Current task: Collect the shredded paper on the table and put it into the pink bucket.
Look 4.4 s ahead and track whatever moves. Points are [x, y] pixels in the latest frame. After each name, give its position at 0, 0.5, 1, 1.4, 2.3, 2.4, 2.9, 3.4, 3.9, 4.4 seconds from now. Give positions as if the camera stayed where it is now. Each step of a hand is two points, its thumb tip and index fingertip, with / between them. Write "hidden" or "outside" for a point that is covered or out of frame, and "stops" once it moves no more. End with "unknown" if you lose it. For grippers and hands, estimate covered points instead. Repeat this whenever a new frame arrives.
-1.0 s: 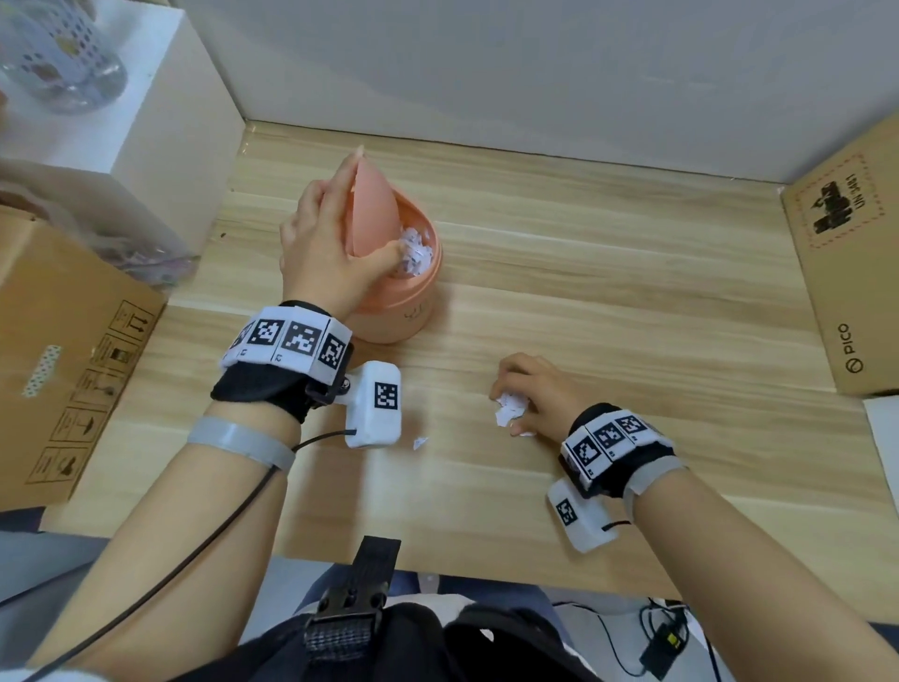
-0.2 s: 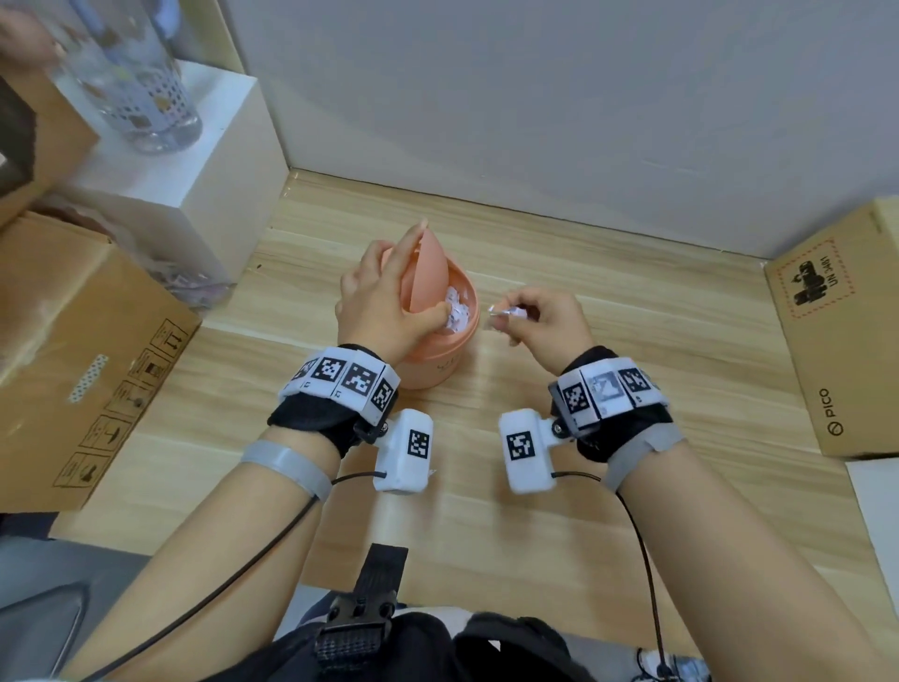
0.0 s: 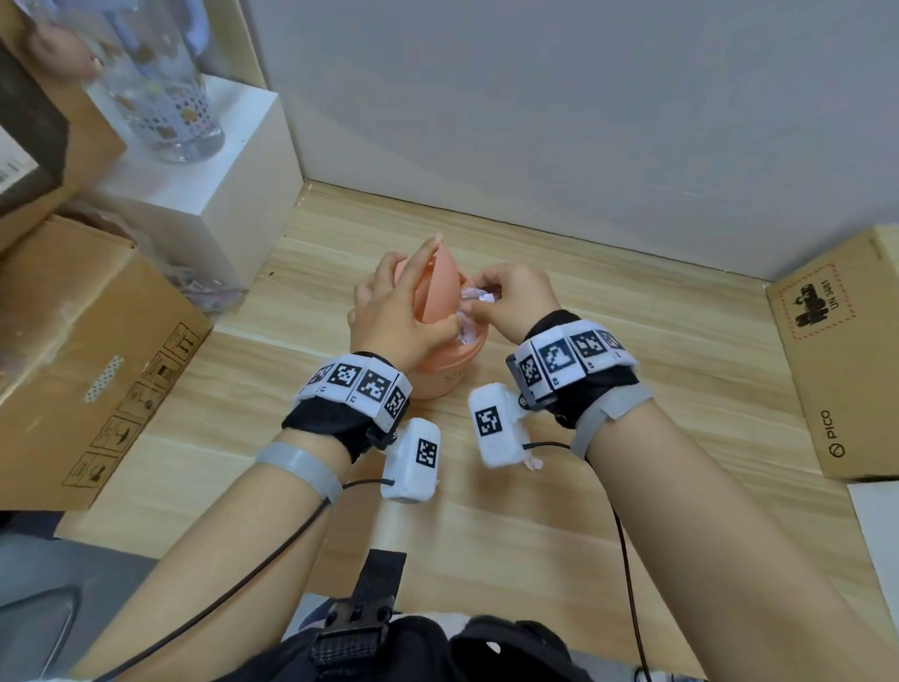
small white paper scrap: [532, 463] [532, 463] [531, 452] [523, 451] [535, 439] [534, 440] [529, 443] hidden hidden hidden
right hand: [461, 307]/[457, 295] [515, 364]/[506, 333] [523, 473]/[515, 446] [521, 458]/[525, 457] [554, 433]/[543, 438] [554, 433]/[544, 438] [544, 443]/[532, 442] [517, 346]/[510, 350] [471, 303]/[461, 301] [430, 485]/[426, 470]

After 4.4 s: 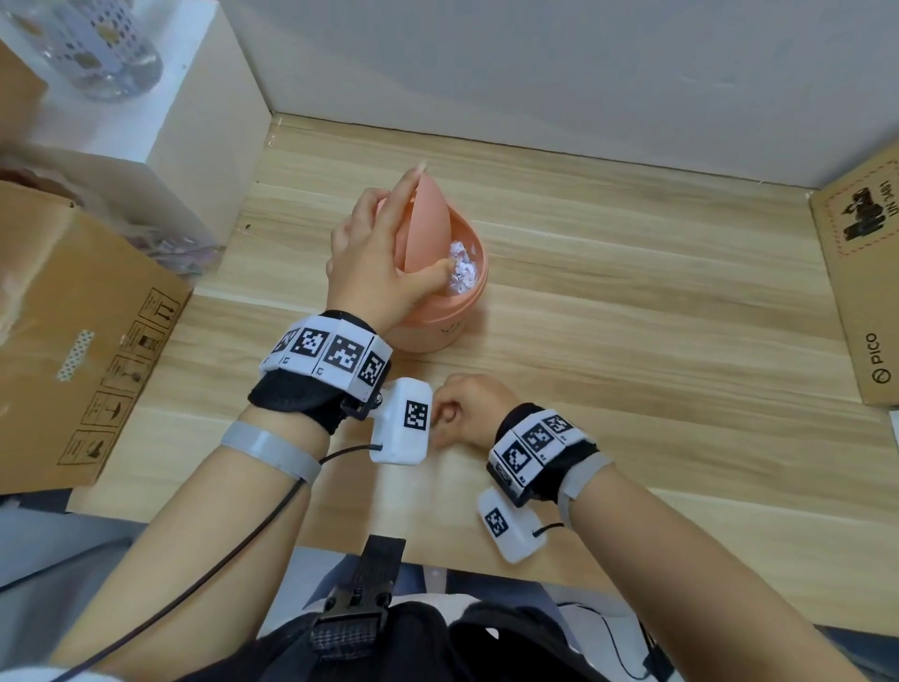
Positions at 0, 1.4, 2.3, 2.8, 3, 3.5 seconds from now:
pink bucket swing lid: [427, 225] [425, 220] [403, 225] [409, 229] [423, 243] [416, 236]
left hand: [450, 262]/[416, 163] [439, 218]/[398, 129] [417, 219]/[419, 183] [406, 211]/[419, 172] [426, 189]/[439, 163] [439, 211]/[425, 178]
right hand: [435, 439]/[430, 424] [446, 319]/[428, 278] [406, 353]/[428, 309] [444, 317]/[452, 303] [441, 303]/[448, 288] [415, 329]/[446, 305]

